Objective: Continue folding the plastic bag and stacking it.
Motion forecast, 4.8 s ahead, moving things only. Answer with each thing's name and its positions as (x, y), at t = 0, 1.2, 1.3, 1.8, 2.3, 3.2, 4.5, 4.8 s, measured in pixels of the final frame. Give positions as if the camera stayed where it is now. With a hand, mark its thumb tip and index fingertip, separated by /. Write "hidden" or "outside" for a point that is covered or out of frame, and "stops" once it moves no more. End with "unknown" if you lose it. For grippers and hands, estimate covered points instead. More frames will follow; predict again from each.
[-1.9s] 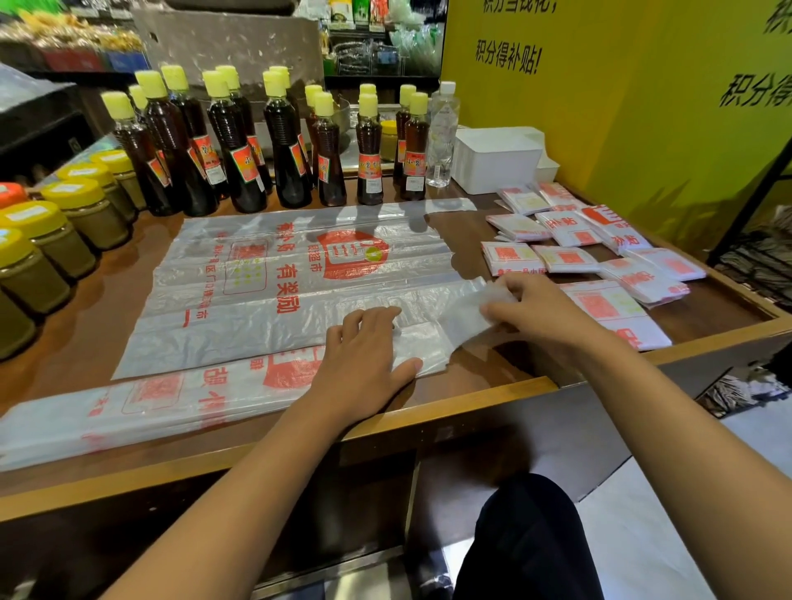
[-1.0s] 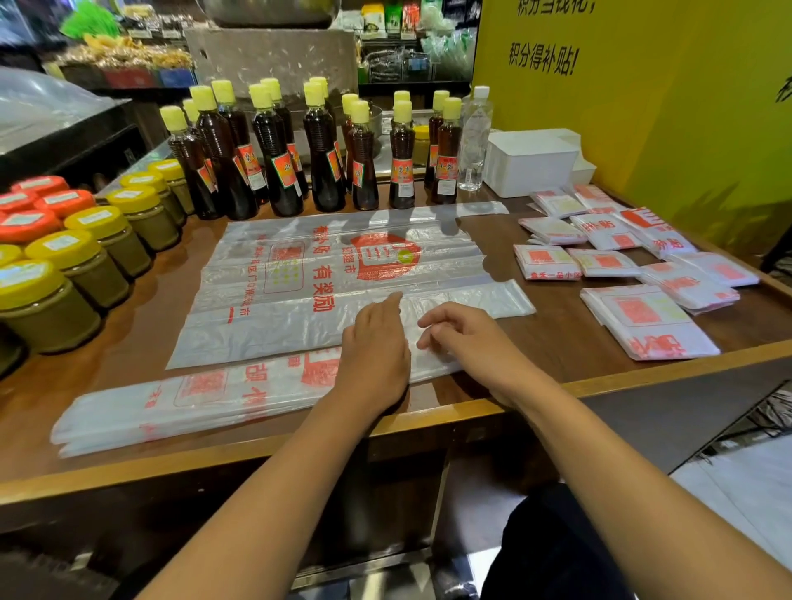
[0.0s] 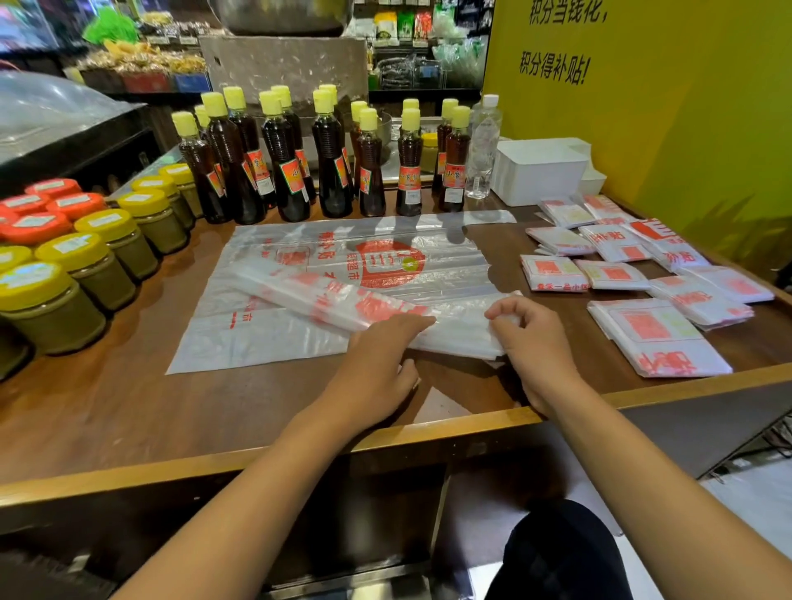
white plastic bag with red print, folded narrow: (365, 309) (327, 300) (329, 302) (339, 310) (341, 303) (321, 303) (303, 313) (301, 314)
left hand: (412, 360)/(431, 312) (346, 364)/(372, 347) (349, 370)/(378, 348) (332, 383)/(345, 370) (323, 353)/(323, 374) (311, 358)/(301, 330) (303, 371)/(299, 335) (307, 378)/(297, 336)
right hand: (496, 318)/(485, 317) (371, 359)/(353, 339) (367, 374)/(343, 357) (371, 392)/(346, 379) (356, 356)/(367, 370) (338, 352)/(356, 340) (330, 344)/(319, 309) (320, 351)/(312, 307)

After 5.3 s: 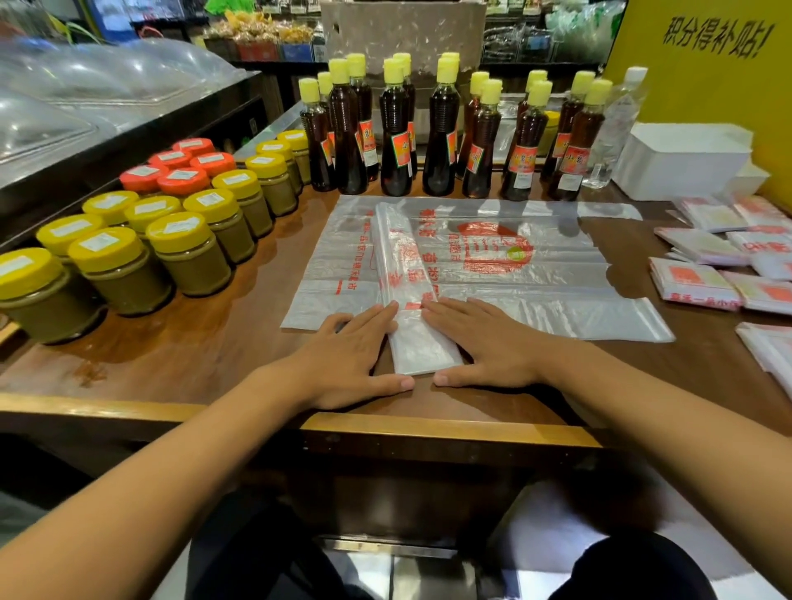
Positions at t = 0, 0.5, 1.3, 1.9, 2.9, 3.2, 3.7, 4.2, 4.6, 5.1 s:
white plastic bag with red print, folded narrow: (410, 291) (409, 284) (411, 283) (406, 291) (412, 298) (413, 293) (417, 291) (423, 306) (417, 307) (413, 312)
left hand: (414, 378)/(399, 304) (420, 360)/(395, 320) (395, 315)/(383, 346) (387, 307)/(372, 332) (399, 344)/(394, 284) (400, 344)/(400, 292) (393, 295)/(388, 319) (406, 308)/(394, 285) (401, 323)/(417, 283) (403, 315)/(406, 291)
right hand: (430, 375)/(421, 306) (411, 361)/(422, 316) (437, 299)/(446, 326) (424, 310)/(429, 287) (416, 345)/(419, 293) (417, 333)/(422, 290) (442, 310)/(439, 317) (440, 316)/(453, 277) (443, 321)/(422, 285) (423, 330)/(413, 294)

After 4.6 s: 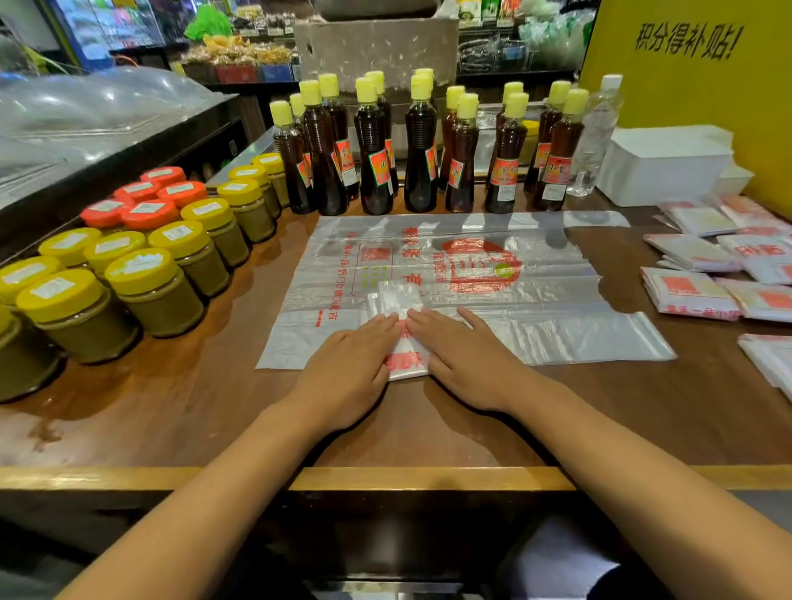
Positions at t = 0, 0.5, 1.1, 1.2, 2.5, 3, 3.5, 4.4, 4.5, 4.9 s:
white plastic bag with red print, folded narrow: (402, 336) (397, 342) (404, 350) (404, 344) (398, 361) (390, 361) (419, 379) (684, 392) (701, 386) (764, 376)
left hand: (385, 355)/(401, 310) (387, 347)/(390, 320) (384, 358)/(389, 325) (378, 349)/(389, 331) (389, 370)/(386, 323) (388, 376)/(380, 324) (412, 397)/(405, 339) (593, 368)/(580, 338) (582, 368)/(569, 339) (569, 378)/(559, 344)
right hand: (430, 350)/(406, 312) (409, 362)/(397, 323) (412, 388)/(404, 315) (411, 363)/(410, 304) (408, 343)/(404, 336) (390, 379)/(390, 322) (413, 390)/(404, 343) (644, 389)/(648, 361) (665, 386)/(668, 358) (722, 373)/(724, 348)

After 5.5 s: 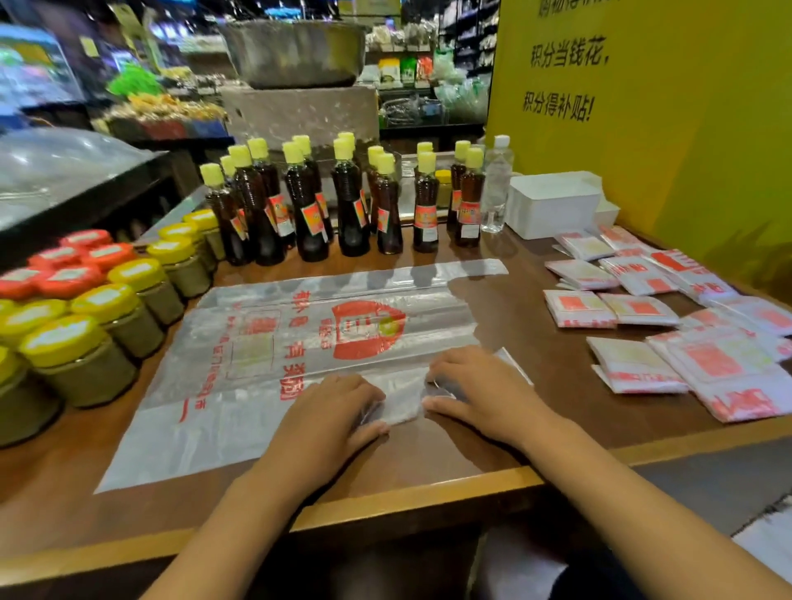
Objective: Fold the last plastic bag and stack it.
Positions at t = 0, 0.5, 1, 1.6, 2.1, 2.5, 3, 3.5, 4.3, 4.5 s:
white plastic bag with red logo and handles: (316, 359) (311, 365) (310, 364) (310, 366) (313, 367) (310, 368) (307, 371) (323, 348) (331, 353) (333, 351)
left hand: (392, 423)/(387, 402) (361, 386)/(363, 399) (355, 394)/(354, 398) (346, 402)/(356, 386) (363, 429)/(355, 388) (355, 434)/(350, 398) (351, 432)/(336, 409) (287, 395)/(287, 405) (286, 359)/(278, 368) (287, 360)/(285, 358)
right hand: (422, 399)/(425, 379) (437, 398)/(430, 362) (481, 365)/(476, 339) (522, 353)/(515, 319) (528, 396)/(513, 333) (428, 420)/(419, 381) (427, 383)/(436, 385) (433, 415)/(422, 362) (482, 342)/(477, 336) (479, 336)/(464, 309)

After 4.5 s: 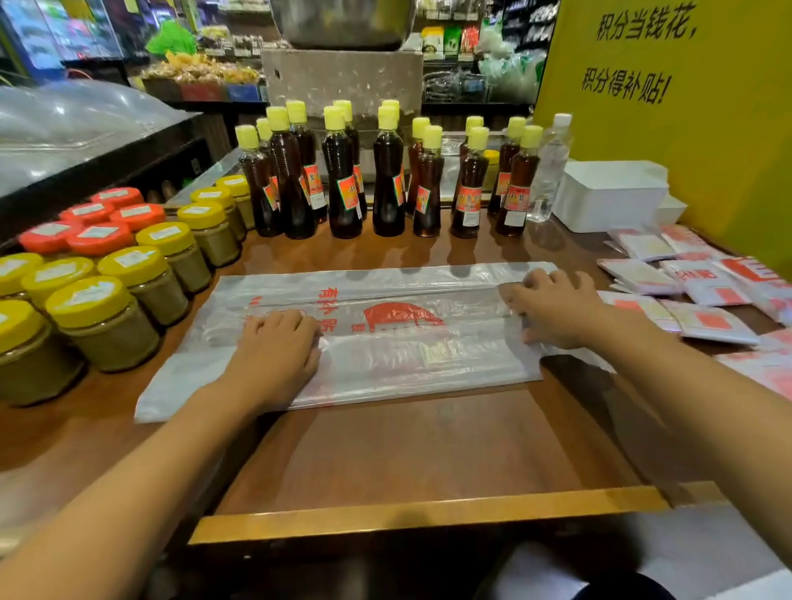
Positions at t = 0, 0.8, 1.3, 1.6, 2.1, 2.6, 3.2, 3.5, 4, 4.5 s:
white plastic bag with red logo and handles: (365, 336) (357, 341) (361, 343) (359, 337) (351, 339) (353, 334) (358, 346) (356, 342) (351, 349) (359, 348)
left hand: (316, 342)/(314, 339) (320, 350)/(328, 330) (328, 347)/(329, 333) (394, 342)/(392, 310) (399, 358)/(392, 321) (402, 362)/(389, 322) (367, 344)/(362, 294) (360, 331)/(363, 310) (391, 343)/(375, 304) (376, 326)/(381, 294)
right hand: (523, 335)/(508, 304) (524, 340)/(519, 311) (429, 364)/(429, 343) (429, 365)/(432, 333) (402, 281)/(403, 270) (400, 284)/(405, 279) (421, 322)/(418, 326) (435, 292)/(430, 293) (432, 276)/(429, 275) (425, 316)/(421, 313)

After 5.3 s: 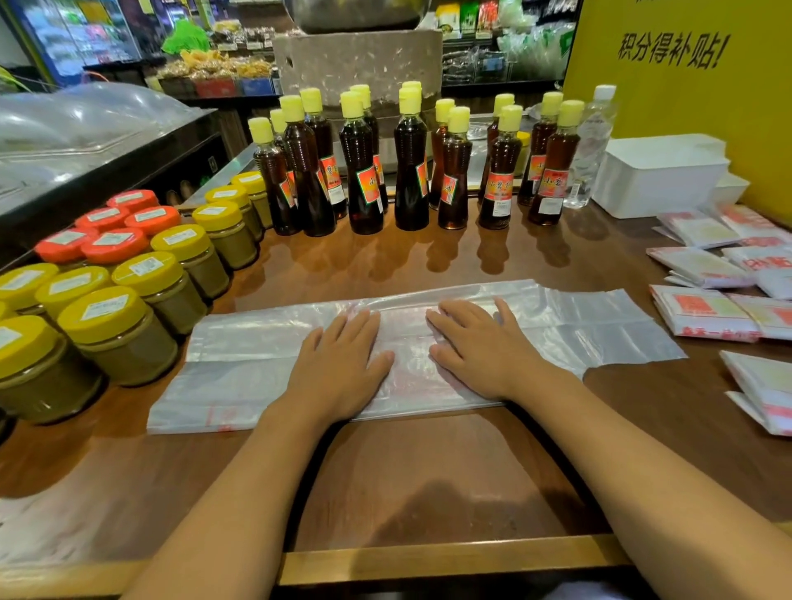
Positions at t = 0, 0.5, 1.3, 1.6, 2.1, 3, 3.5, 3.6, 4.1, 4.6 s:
white plastic bag with red logo and handles: (377, 358) (381, 353) (386, 363) (383, 366) (382, 369) (380, 375) (376, 375) (379, 374) (380, 377) (385, 376)
left hand: (387, 347)/(376, 307) (382, 334)/(385, 321) (365, 365)/(364, 326) (365, 368)/(361, 331) (338, 356)/(350, 334) (409, 367)/(413, 334) (410, 366)/(417, 341) (410, 366)/(412, 343) (407, 366)/(412, 339) (389, 397)/(391, 351)
right hand: (435, 339)/(428, 308) (446, 335)/(442, 321) (454, 364)/(453, 322) (460, 362)/(455, 337) (463, 361)/(459, 355) (463, 369)/(449, 351) (445, 323)/(454, 314) (445, 325)/(455, 313) (425, 385)/(422, 341) (419, 397)/(415, 349)

